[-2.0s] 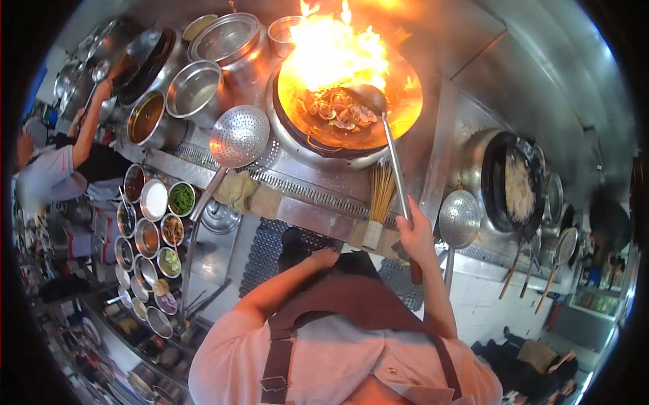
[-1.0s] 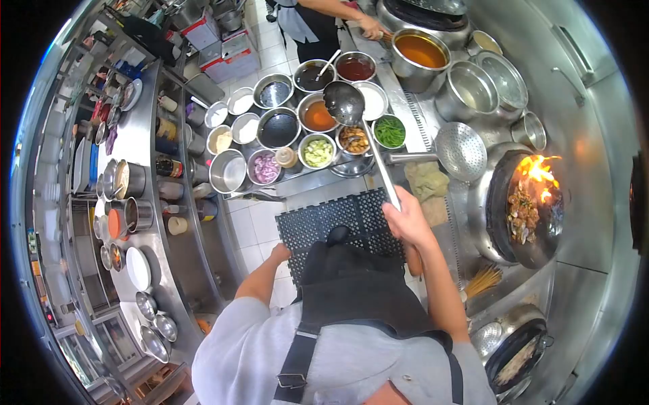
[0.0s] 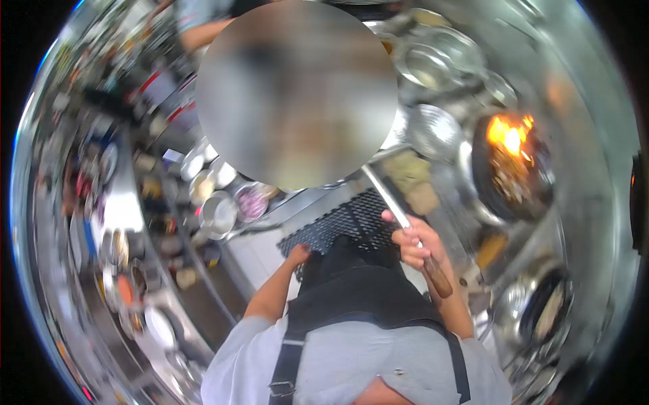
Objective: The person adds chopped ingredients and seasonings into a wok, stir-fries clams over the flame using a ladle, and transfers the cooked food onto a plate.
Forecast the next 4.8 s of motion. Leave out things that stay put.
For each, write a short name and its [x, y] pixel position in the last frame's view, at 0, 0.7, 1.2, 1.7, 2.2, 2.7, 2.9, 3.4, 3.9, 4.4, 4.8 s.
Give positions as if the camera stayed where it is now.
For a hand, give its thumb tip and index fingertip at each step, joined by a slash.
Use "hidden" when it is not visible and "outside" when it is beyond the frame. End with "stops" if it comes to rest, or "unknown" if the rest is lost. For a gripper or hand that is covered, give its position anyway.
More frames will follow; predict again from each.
long steel ladle with wooden grip: [377, 184] [534, 234] [520, 233] [526, 233] [530, 219] [537, 185] [500, 113] [448, 88] [523, 133] [553, 201] [548, 239]
left hand: [310, 253]/[309, 248] [422, 232]/[424, 226] [511, 219]/[501, 214] [510, 214]/[503, 210] [493, 225]/[485, 221] [491, 216]/[498, 209] [439, 227]/[444, 222] [415, 210]/[418, 204] [424, 210]/[427, 205] [470, 216]/[472, 212] [503, 208]/[500, 204]
right hand: [407, 229]/[389, 214] [512, 263]/[523, 251] [512, 282]/[523, 262] [515, 279]/[527, 260] [512, 268]/[527, 254] [521, 230]/[526, 216] [504, 148]/[499, 142] [447, 101]/[449, 103] [535, 169]/[524, 154] [546, 220]/[545, 215] [535, 269]/[535, 261]

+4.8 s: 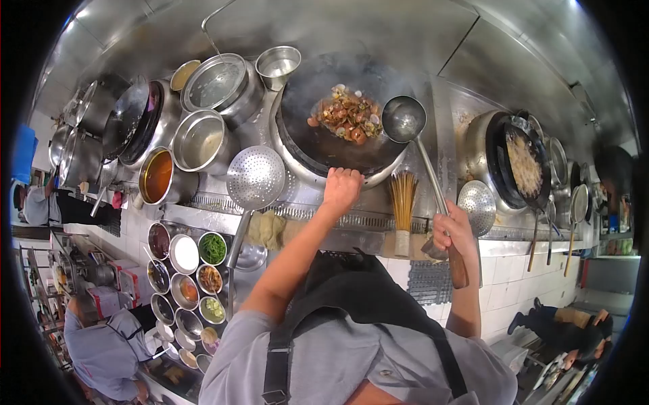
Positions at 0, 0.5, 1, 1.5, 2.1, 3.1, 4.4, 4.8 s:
long steel ladle with wooden grip: [428, 167] [413, 147] [361, 119] [376, 161] [383, 161] [417, 172] [409, 174] [419, 173]
left hand: [359, 179]/[353, 180] [359, 180]/[352, 184] [359, 179]/[351, 183] [360, 180]/[354, 183] [360, 182]/[352, 184] [372, 264]/[375, 254] stops
right hand: [437, 216]/[434, 202] [412, 189]/[415, 172] [382, 161]/[383, 143] [393, 223]/[397, 197] [400, 218]/[405, 191] [432, 239]/[437, 213] [429, 237]/[433, 212] [433, 237]/[438, 213]

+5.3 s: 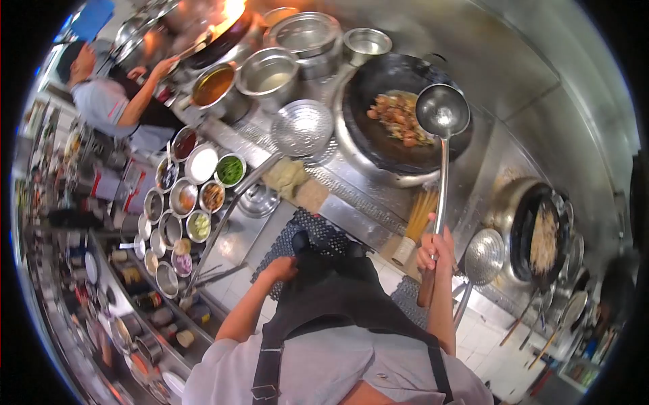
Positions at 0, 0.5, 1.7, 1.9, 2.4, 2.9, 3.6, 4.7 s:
long steel ladle with wooden grip: [444, 174] [231, 198] [145, 232] [145, 231] [150, 229] [150, 232] [150, 242] [153, 248]
small steel seasoning spoon: [129, 246] [129, 246] [127, 254] [123, 252] [134, 237] [139, 237] [146, 255] [147, 259]
left hand: [295, 269]/[297, 262] [164, 264]/[165, 263] [130, 250]/[128, 250] [127, 251]/[125, 251] [134, 239]/[136, 240] [136, 242]/[138, 243] [146, 257]/[147, 258] [145, 261]/[147, 263]
right hand: [436, 234]/[432, 215] [259, 246]/[256, 234] [150, 263]/[157, 251] [151, 264]/[157, 251] [155, 262]/[162, 249] [155, 262]/[162, 250] [155, 266]/[162, 257] [159, 274]/[164, 263]

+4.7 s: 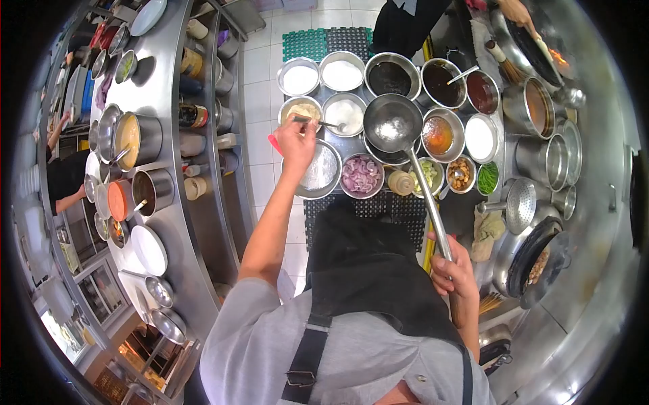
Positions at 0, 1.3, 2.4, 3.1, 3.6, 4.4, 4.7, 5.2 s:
long steel ladle with wooden grip: [423, 187] [410, 189] [525, 213] [511, 150] [540, 189] [537, 312] [530, 322] [534, 317]
small steel seasoning spoon: [321, 124] [265, 126] [316, 98] stops
long steel sauce spoon: [461, 75] [461, 75] [459, 60] [455, 86] [435, 94] [425, 91] stops
tan pepper shaker bottle: [401, 182] [401, 182] [401, 182] [401, 182] [401, 182] [398, 175] [520, 215] [549, 278]
left hand: [317, 123]/[313, 125] [255, 127]/[257, 130] [468, 59]/[458, 56] [437, 88]/[435, 88] [423, 92]/[416, 91] [400, 177]/[381, 162] [506, 216]/[515, 198] [542, 279]/[549, 268]
right hand: [439, 262]/[432, 235] [432, 266]/[424, 238] [518, 276]/[514, 254] [515, 203]/[506, 184] [531, 248]/[527, 223] [514, 320]/[522, 319] [511, 331]/[514, 325] [516, 329]/[521, 320]

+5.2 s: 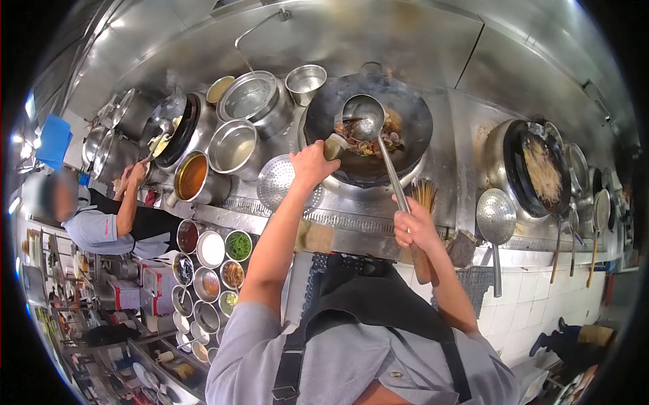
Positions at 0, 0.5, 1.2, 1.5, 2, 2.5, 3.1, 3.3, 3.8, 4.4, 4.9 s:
long steel ladle with wooden grip: [390, 170] [394, 171] [405, 144] [406, 147] [237, 250] [177, 302] [180, 304] [177, 306] [179, 287] [370, 146] [276, 218]
tan pepper shaker bottle: [333, 148] [333, 153] [327, 154] [307, 169] [238, 313] [224, 328] stops
left hand: [335, 164]/[321, 152] [330, 167]/[321, 156] [327, 168]/[313, 156] [317, 187]/[305, 170] [250, 316]/[235, 309] [230, 326]/[217, 327] [229, 328]/[216, 327] [230, 328]/[217, 327] [233, 333]/[215, 332] [265, 297]/[255, 285] [274, 314]/[269, 300]
right hand: [398, 215]/[393, 199] [399, 212]/[394, 197] [405, 181]/[410, 168] [416, 197]/[423, 175] [281, 277]/[274, 270] [198, 308]/[197, 304] [199, 311]/[196, 305] [196, 314]/[194, 308] [212, 293]/[206, 293] [380, 187]/[380, 172] [322, 261]/[311, 251]

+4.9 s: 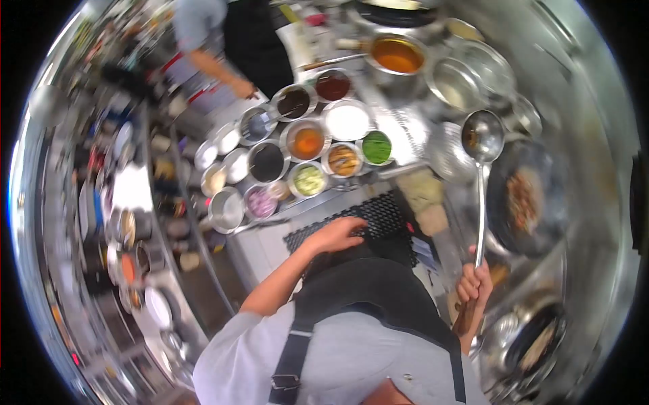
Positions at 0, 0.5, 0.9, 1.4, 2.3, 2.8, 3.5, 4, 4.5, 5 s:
long steel ladle with wooden grip: [481, 197] [287, 174] [289, 183] [292, 178] [449, 209] [538, 254] [548, 238] [528, 267] [526, 273] [539, 266]
left hand: [360, 241]/[365, 224] [316, 241]/[318, 225] [306, 238]/[308, 223] [305, 234]/[306, 220] [349, 242]/[352, 228] [415, 277]/[422, 264] [425, 266]/[432, 255] [432, 259]/[437, 248] [447, 261]/[452, 251] [442, 256]/[448, 246]
right hand: [476, 265]/[471, 247] [325, 217]/[320, 194] [322, 223]/[317, 206] [324, 228]/[320, 211] [455, 292]/[445, 266] [516, 265]/[517, 265] [526, 254]/[527, 250] [511, 317]/[526, 297] [503, 311]/[514, 300] [516, 293]/[524, 285]

